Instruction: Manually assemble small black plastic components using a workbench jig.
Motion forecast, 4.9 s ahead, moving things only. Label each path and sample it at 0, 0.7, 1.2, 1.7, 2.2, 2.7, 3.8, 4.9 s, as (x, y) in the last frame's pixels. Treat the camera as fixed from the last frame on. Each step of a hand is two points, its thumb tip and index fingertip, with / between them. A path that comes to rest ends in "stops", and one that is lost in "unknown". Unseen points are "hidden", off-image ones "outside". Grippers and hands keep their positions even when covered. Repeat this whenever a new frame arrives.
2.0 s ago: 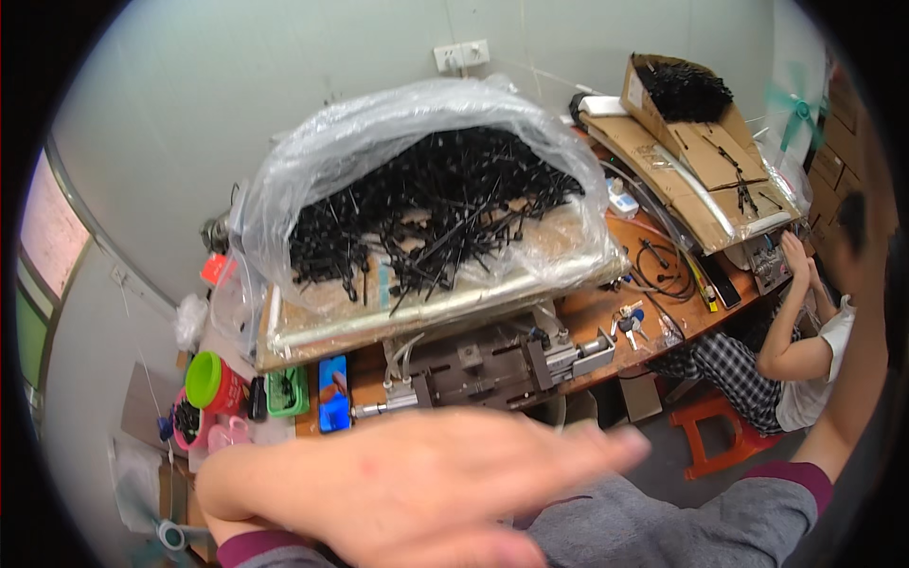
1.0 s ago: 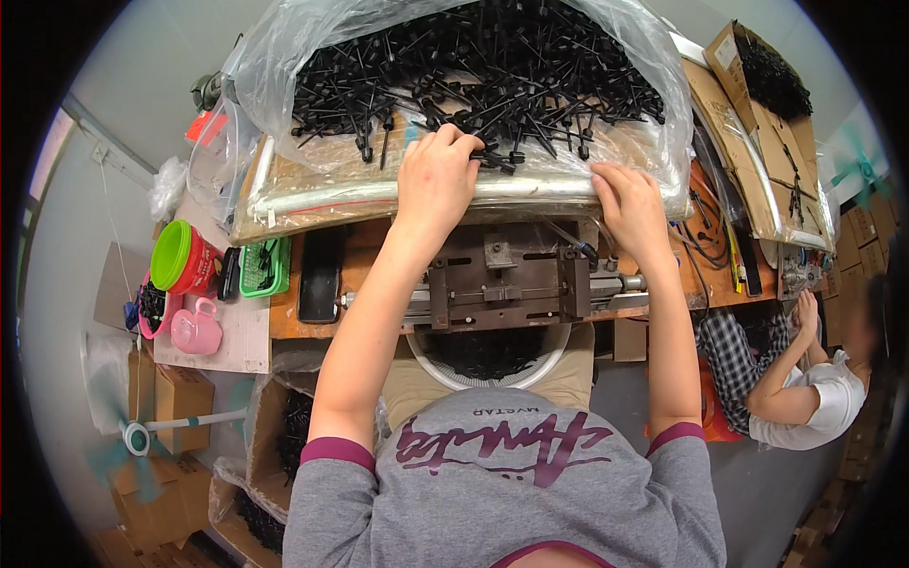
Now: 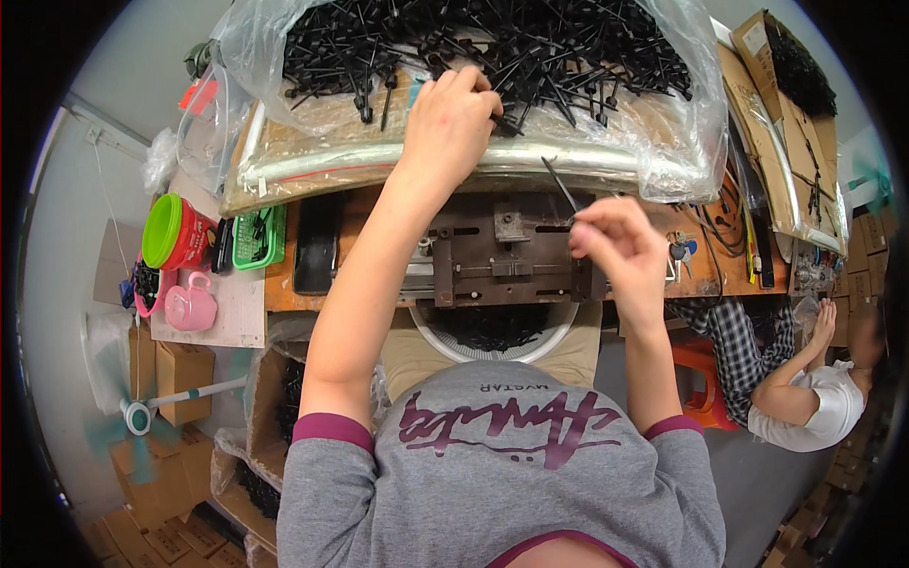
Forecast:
black plastic stem: (561, 189) (513, 253) hidden hidden hidden hidden hidden hidden
black plastic stem: (504, 125) (435, 107) (482, 278) (515, 261) (512, 259) hidden hidden hidden
black plastic stem: hidden hidden hidden (524, 112) (543, 207) (514, 256) hidden hidden
left hand: (486, 121)/(492, 108) (481, 141)/(476, 93) (493, 326)/(488, 299) (509, 320)/(513, 305) (513, 319)/(513, 297) (465, 119)/(454, 99) (508, 189)/(522, 160) (504, 320)/(509, 294)
right hand: (576, 233)/(579, 211) (514, 316)/(516, 301) (530, 240)/(537, 227) (527, 125)/(526, 111) (534, 256)/(540, 234) (524, 319)/(521, 307) (559, 310)/(560, 280) (590, 148)/(595, 131)

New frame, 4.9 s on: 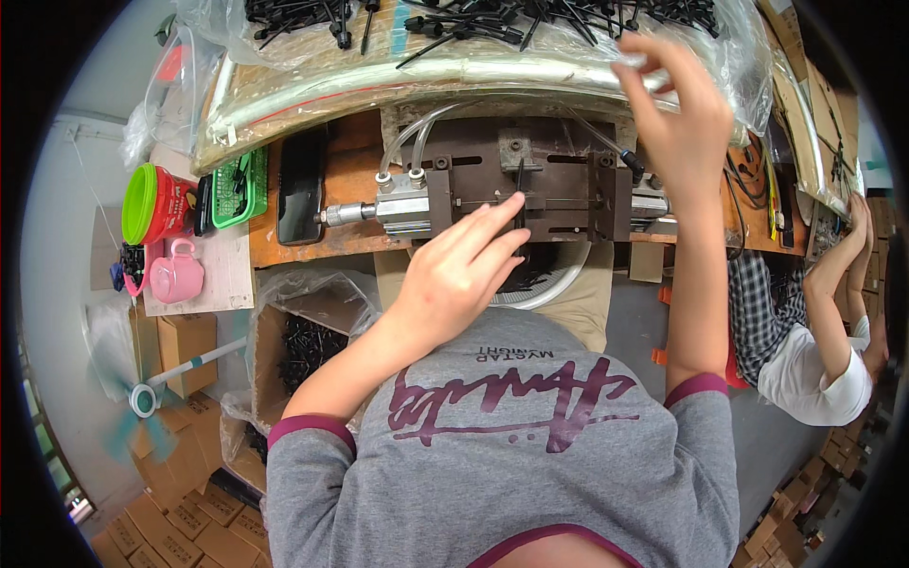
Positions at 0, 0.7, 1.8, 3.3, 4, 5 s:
black plastic stem: hidden hidden (563, 171) (557, 246) (523, 191) hidden
black plastic stem: hidden (610, 36) (588, 178) (595, 257) (625, 246) (522, 188)
left hand: (514, 261)/(520, 232) (519, 263)/(523, 240) (547, 241)/(562, 211) (533, 272)/(540, 248) (512, 259)/(512, 255) (422, 24)/(416, 5)
right hand: (615, 68)/(621, 50) (628, 53)/(612, 25) (559, 190)/(539, 216) (585, 226)/(568, 184) (593, 236)/(612, 181) (530, 260)/(531, 242)

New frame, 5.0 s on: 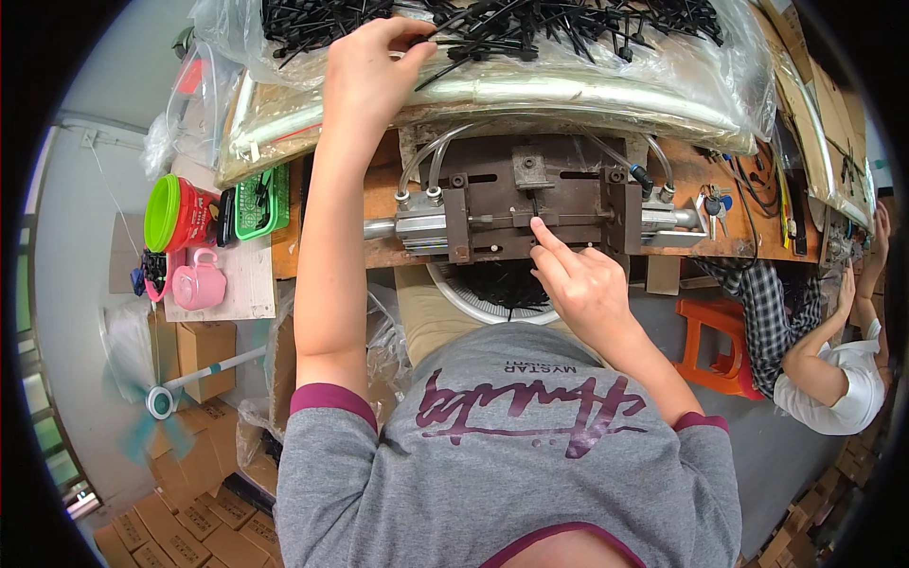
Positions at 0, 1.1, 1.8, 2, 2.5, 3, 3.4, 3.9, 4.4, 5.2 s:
black plastic stem: (433, 34) (540, 201) hidden hidden hidden hidden hidden hidden hidden hidden
bunch of black plastic stems: hidden (595, 14) (606, 89) (607, 83) (591, 62) (618, 98) (631, 187) (612, 263) (638, 237) (607, 247)
black plastic stem: hidden hidden hidden hidden hidden (562, 87) (578, 189) (565, 231) (536, 214) hidden
left hand: (434, 46)/(428, 27) (539, 275)/(540, 256) (581, 115)/(574, 81) (588, 104)/(580, 70) (571, 106)/(569, 61) (536, 278)/(535, 261) (539, 280)/(540, 252) (528, 228)/(542, 203) (535, 282)/(537, 265) (546, 311)/(566, 274)
right hand: (544, 274)/(544, 257) (583, 8)/(591, 14) (596, 81)/(581, 77) (598, 69)/(582, 64) (601, 31)/(583, 27) (615, 79)/(601, 76) (626, 173)/(620, 174) (604, 269)/(593, 256) (630, 225)/(627, 223) (600, 240)/(596, 236)

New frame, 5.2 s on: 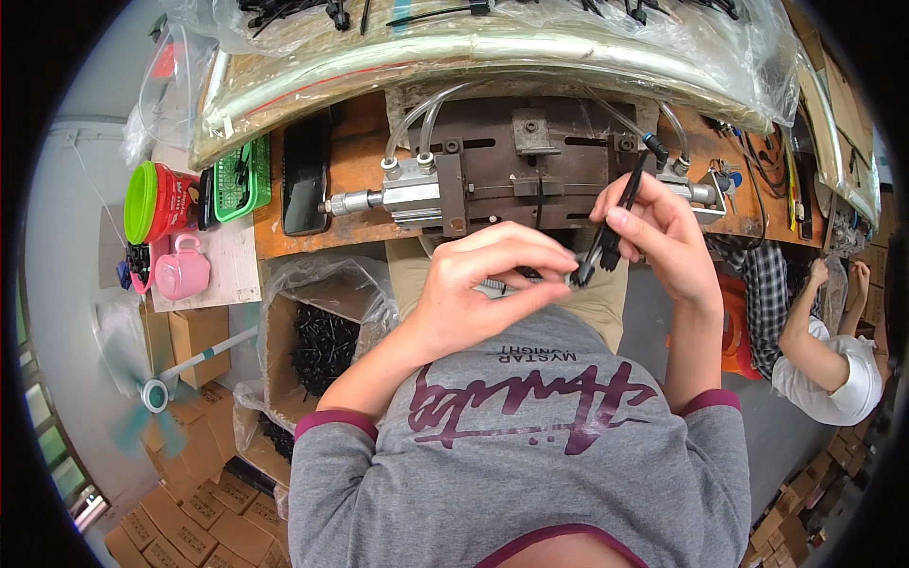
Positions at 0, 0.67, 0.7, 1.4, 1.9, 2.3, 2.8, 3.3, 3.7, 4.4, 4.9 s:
bunch of black plastic stems: (618, 220) (636, 201) (635, 205) (583, 246) (617, 251) (632, 193) hidden hidden hidden hidden hidden
black plastic stem: hidden hidden hidden hidden hidden hidden hidden (587, 23) (648, 57) (533, 174) hidden
black plastic stem: hidden hidden hidden hidden hidden hidden hidden hidden hidden (577, 12) (536, 186)
left hand: (550, 290)/(574, 250) (540, 251)/(544, 229) (541, 251)/(545, 229) (547, 269)/(560, 246) (535, 242)/(540, 222) (544, 253)/(552, 222) (544, 260)/(540, 240) (541, 247)/(540, 228) (567, 114)/(560, 85) (584, 34)/(567, 5) (535, 259)/(541, 233)
right hand: (610, 213)/(605, 208) (630, 192)/(623, 188) (630, 194)/(623, 191) (578, 210)/(571, 225) (607, 259)/(599, 242) (611, 202)/(608, 210) outside outside (667, 107)/(662, 92) (544, 250)/(544, 232) (594, 1)/outside

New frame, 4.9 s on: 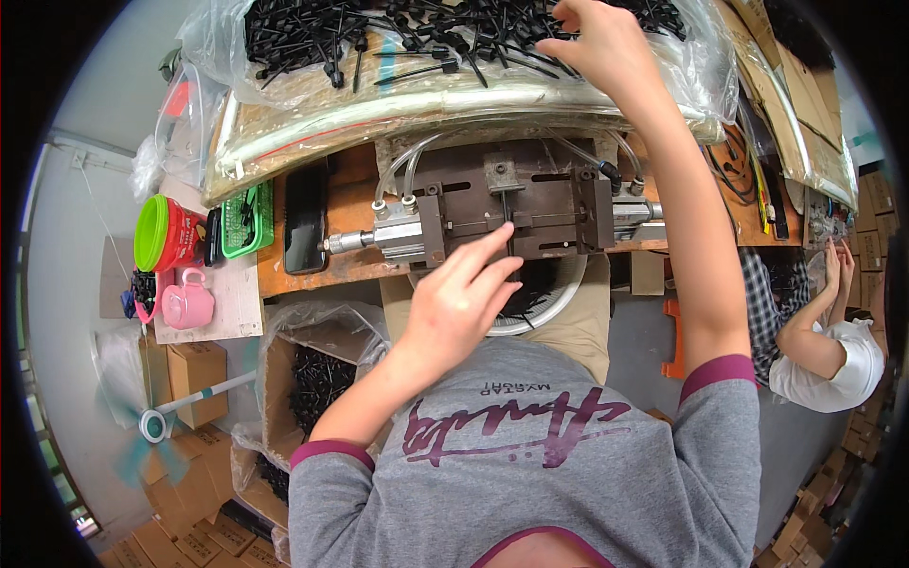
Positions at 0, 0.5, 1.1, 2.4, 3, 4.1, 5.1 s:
bunch of black plastic stems: hidden hidden (593, 102) (584, 272) (588, 269) (570, 280) (595, 242)
left hand: (511, 286)/(514, 261) (513, 277)/(515, 258) (508, 192)/(497, 145) (520, 284)/(522, 258) stops
right hand: (551, 49)/(568, 17) (556, 57)/(558, 39) (544, 115)/(551, 109) (578, 272)/(572, 230) (572, 255)/(571, 223) (581, 246)/(581, 234) (578, 255)/(591, 228)

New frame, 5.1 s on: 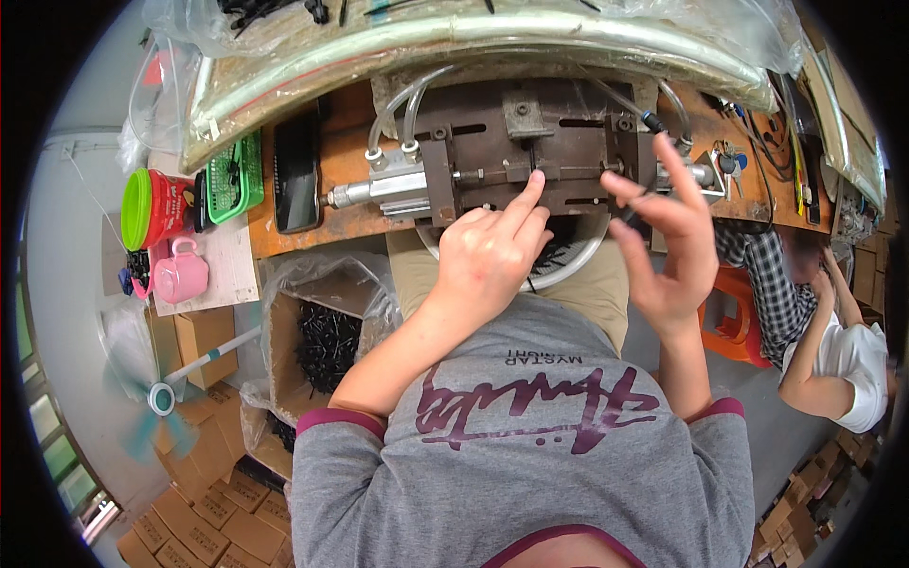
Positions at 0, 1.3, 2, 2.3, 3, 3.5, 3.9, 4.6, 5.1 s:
bunch of black plastic stems: hidden outside outside outside (482, 196) (435, 195) (468, 213) (509, 225) (534, 159)
black plastic stem: hidden hidden hidden hidden (558, 187) (534, 166) hidden hidden hidden
black plastic stem: hidden hidden (531, 8) (531, 8) (531, 8) (531, 8) (531, 8) (531, 8) (574, 49)
left hand: (545, 242)/(539, 217) outside outside outside (495, 203)/(518, 216) (455, 190)/(483, 173) (494, 220)/(505, 180) (513, 266)/(519, 233) (532, 234)/(536, 213)
right hand: (614, 218)/(634, 189) (597, 150)/(609, 119) outside (576, 24)/outside (556, 248)/(566, 226) (537, 242)/(535, 216) (554, 247)/(559, 225) (563, 120)/(574, 88) (579, 102)/(574, 72)

